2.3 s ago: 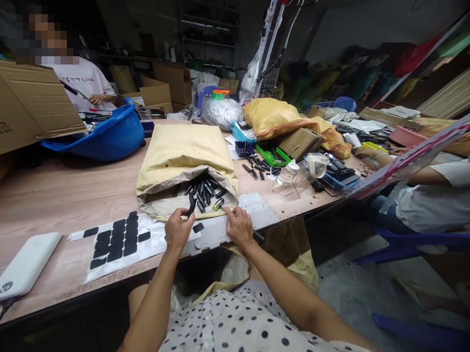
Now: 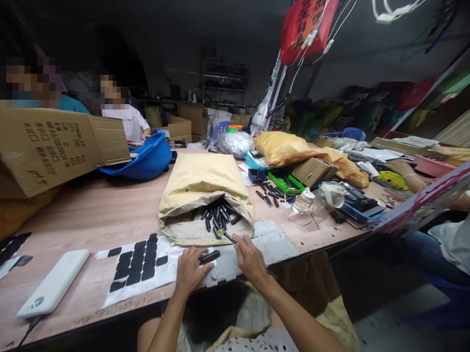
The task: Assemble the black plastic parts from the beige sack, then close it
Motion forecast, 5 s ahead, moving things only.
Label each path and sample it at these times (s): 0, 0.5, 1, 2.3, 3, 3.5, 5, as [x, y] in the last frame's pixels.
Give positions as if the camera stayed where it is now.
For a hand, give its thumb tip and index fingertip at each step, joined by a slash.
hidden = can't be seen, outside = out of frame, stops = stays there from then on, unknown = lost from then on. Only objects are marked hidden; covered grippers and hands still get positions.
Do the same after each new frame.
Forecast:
small yellow-headed hammer with black grip: [234, 242] [236, 238] [237, 237] [239, 238] [220, 262] [224, 263] [245, 239]
left hand: [207, 262]/[208, 255] [203, 258]/[205, 255] [214, 323]/[218, 304] [202, 261]/[203, 259] [206, 259]/[206, 256] [205, 259]/[208, 255] [229, 321]/[233, 322]
right hand: [238, 245]/[230, 235] [241, 241]/[235, 238] [240, 241]/[236, 239] [241, 240]/[238, 239] [226, 268]/[213, 256] [229, 267]/[217, 257] [248, 246]/[242, 236]

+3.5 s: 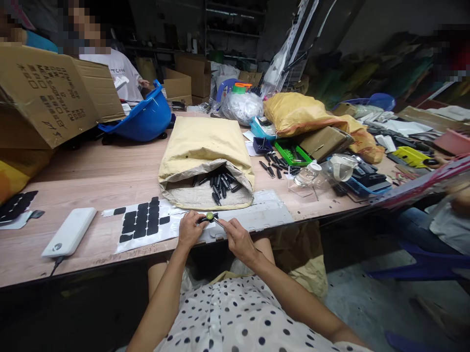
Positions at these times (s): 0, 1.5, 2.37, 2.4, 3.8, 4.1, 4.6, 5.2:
small yellow-headed hammer with black grip: [222, 225] [243, 206] [243, 208] [243, 208] [225, 224] [233, 209] [239, 208] [241, 207]
black plastic part: hidden hidden [203, 218] [202, 219] [206, 219] [206, 218] [204, 219] [219, 255]
left hand: [204, 221]/[208, 218] [224, 267]/[227, 268] [203, 217]/[203, 215] [202, 219]/[203, 217] [203, 219]/[206, 216] [203, 219]/[205, 216] [203, 220]/[204, 218] [217, 254]/[221, 250]
right hand: [227, 228]/[215, 220] [245, 212]/[240, 204] [244, 210]/[240, 205] [244, 210]/[240, 205] [228, 227]/[216, 217] [234, 213]/[225, 203] [241, 208]/[232, 204] [241, 206]/[233, 202]

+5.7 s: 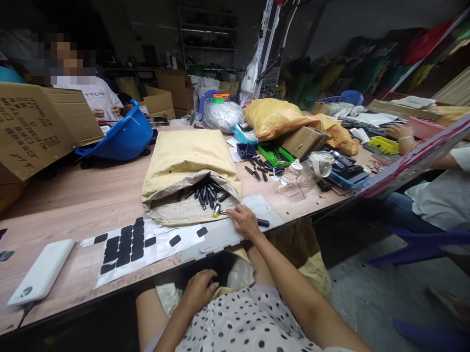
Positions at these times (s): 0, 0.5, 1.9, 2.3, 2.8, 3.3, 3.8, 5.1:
small yellow-headed hammer with black grip: [231, 215] [231, 215] [230, 214] [213, 231] [212, 230] [224, 216] stops
left hand: [214, 285]/[219, 278] [182, 196]/[180, 197] [195, 234]/[196, 230] [195, 234]/[198, 229] [196, 234]/[198, 230] [195, 235]/[197, 230] [195, 233]/[195, 232] [191, 195]/[191, 192]
right hand: [232, 215]/[224, 211] [231, 215]/[223, 212] [231, 215]/[225, 213] [213, 232]/[203, 224] [215, 232]/[202, 225] [226, 218]/[217, 212] [226, 217]/[222, 215] [227, 219]/[223, 217]

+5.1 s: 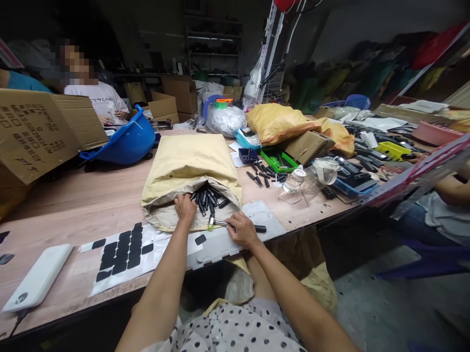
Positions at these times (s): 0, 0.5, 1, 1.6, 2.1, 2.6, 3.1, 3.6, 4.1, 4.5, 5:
small yellow-headed hammer with black grip: [227, 224] [227, 223] [215, 229] [213, 237] [223, 221] stops
black plastic part: hidden [192, 239] [195, 238] [195, 237] [194, 238] [193, 239] [208, 285] hidden hidden hidden hidden
black plastic part: hidden hidden hidden hidden hidden hidden hidden hidden hidden [195, 220] [198, 240]
left hand: [192, 200]/[192, 196] [191, 241]/[195, 235] [194, 241]/[195, 237] [194, 241]/[196, 237] [195, 240]/[196, 235] [192, 241]/[194, 238] [208, 290]/[211, 281] [212, 228]/[209, 230] [204, 208]/[201, 210] [197, 224]/[195, 223] [197, 243]/[199, 239]
right hand: [228, 225]/[223, 223] [226, 224]/[222, 221] [215, 231]/[207, 225] [215, 241]/[202, 232] [222, 222]/[213, 219] [222, 224]/[219, 222] [222, 224]/[218, 222] [222, 225]/[218, 222] [220, 225]/[218, 222] [221, 225]/[218, 222] [224, 225]/[217, 221]

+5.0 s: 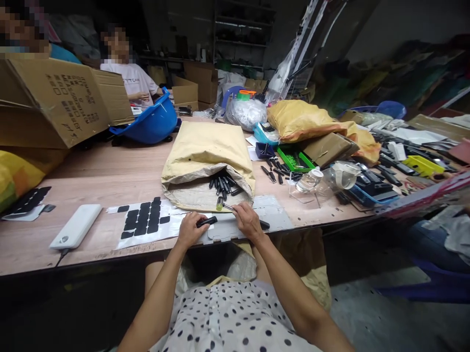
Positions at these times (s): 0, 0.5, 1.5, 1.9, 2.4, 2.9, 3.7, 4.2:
small yellow-headed hammer with black grip: [234, 210] [219, 227] [236, 211] stops
left hand: [205, 224]/[207, 221] [206, 223]/[207, 222] [205, 222]/[208, 221] [203, 219]/[206, 220] [203, 218]/[205, 221] [204, 219]/[207, 218] [220, 260]/[222, 260] [210, 265]/[214, 265]
right hand: [233, 211]/[226, 207] [222, 229]/[210, 220] [237, 211]/[230, 208] stops

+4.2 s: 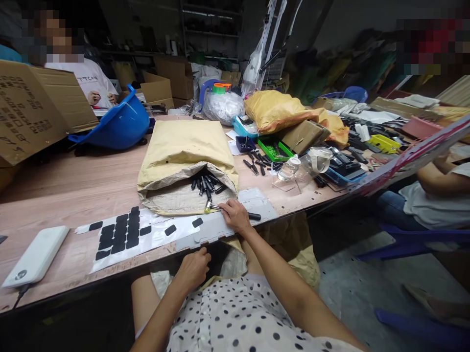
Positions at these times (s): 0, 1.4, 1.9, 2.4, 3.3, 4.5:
small yellow-headed hammer with black grip: [222, 208] [223, 208] [205, 220] [211, 224] [222, 209] [222, 210]
left hand: [202, 268]/[207, 268] [191, 224]/[191, 220] [191, 225]/[193, 221] [191, 224]/[194, 219] [193, 228]/[195, 224] [193, 186]/[192, 185]
right hand: [221, 210]/[216, 206] [220, 208]/[218, 208] [205, 223]/[195, 218] [211, 224]/[201, 220] [220, 209]/[217, 207] [219, 210]/[218, 210]

